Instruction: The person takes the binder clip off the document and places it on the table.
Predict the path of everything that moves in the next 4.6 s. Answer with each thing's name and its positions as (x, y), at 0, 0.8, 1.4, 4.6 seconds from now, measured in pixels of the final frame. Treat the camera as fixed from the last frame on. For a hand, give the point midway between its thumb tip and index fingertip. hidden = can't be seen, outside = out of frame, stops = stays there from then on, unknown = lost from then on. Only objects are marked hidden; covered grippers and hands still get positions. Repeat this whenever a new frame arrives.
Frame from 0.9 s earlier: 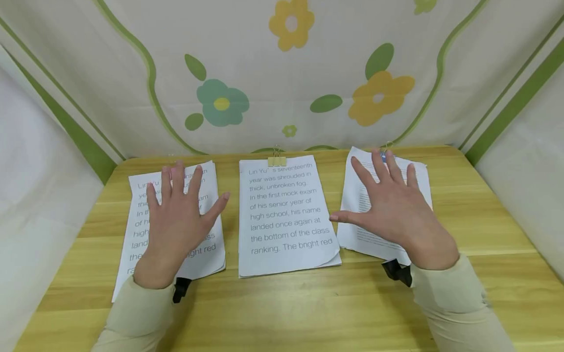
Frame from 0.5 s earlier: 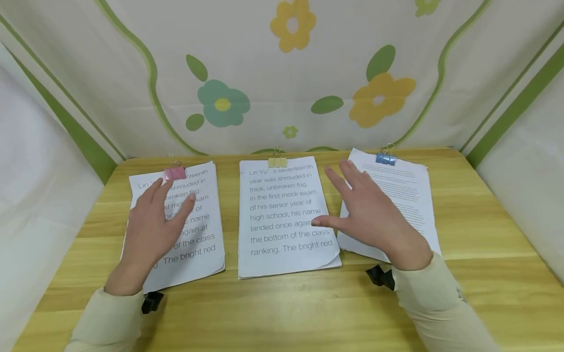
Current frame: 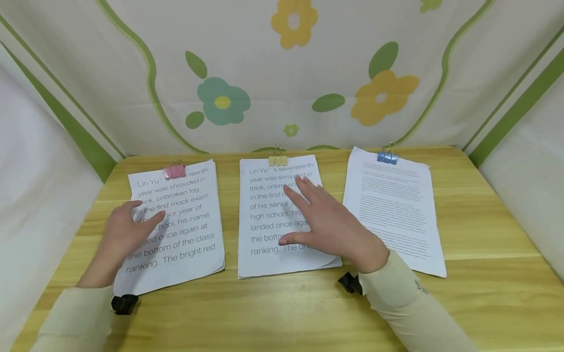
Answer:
large-print paper document: (173, 224) (173, 222) (173, 222) (234, 210)
pink binder clip: (175, 171) (175, 171) (175, 171) (229, 141)
right hand: (283, 215) (224, 237) (215, 239) (276, 222)

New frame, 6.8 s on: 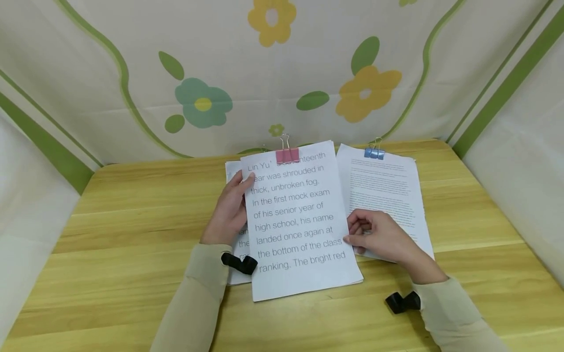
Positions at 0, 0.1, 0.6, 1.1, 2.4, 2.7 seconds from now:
right hand: (347, 238) (347, 238) (347, 237) (347, 235) (347, 234) (349, 215)

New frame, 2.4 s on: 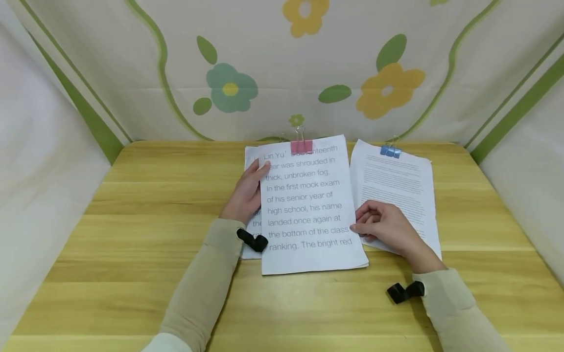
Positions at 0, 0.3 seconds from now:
right hand: (356, 224) (358, 205)

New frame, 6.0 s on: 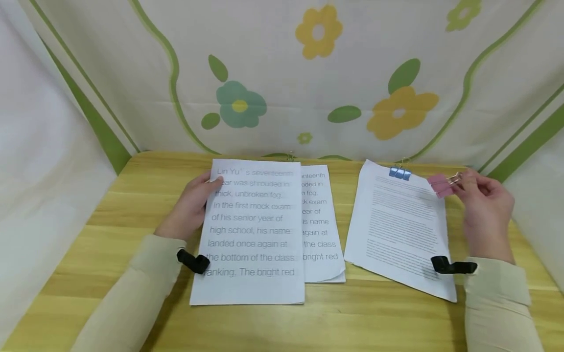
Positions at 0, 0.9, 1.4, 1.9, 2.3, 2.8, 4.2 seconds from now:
large-print paper document: hidden (204, 230) (183, 223) (181, 222) stops

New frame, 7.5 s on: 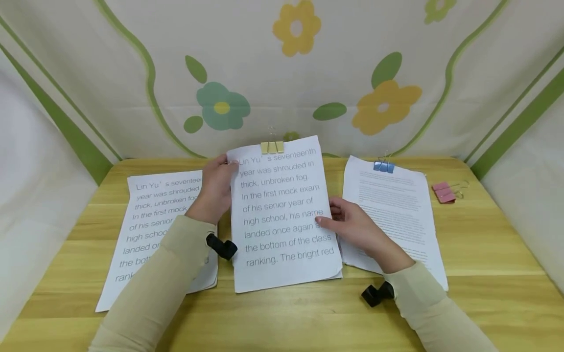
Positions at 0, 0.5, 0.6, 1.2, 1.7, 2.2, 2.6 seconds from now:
right hand: (316, 214) (316, 231) (316, 234) (319, 237) (317, 238) (324, 236) unknown

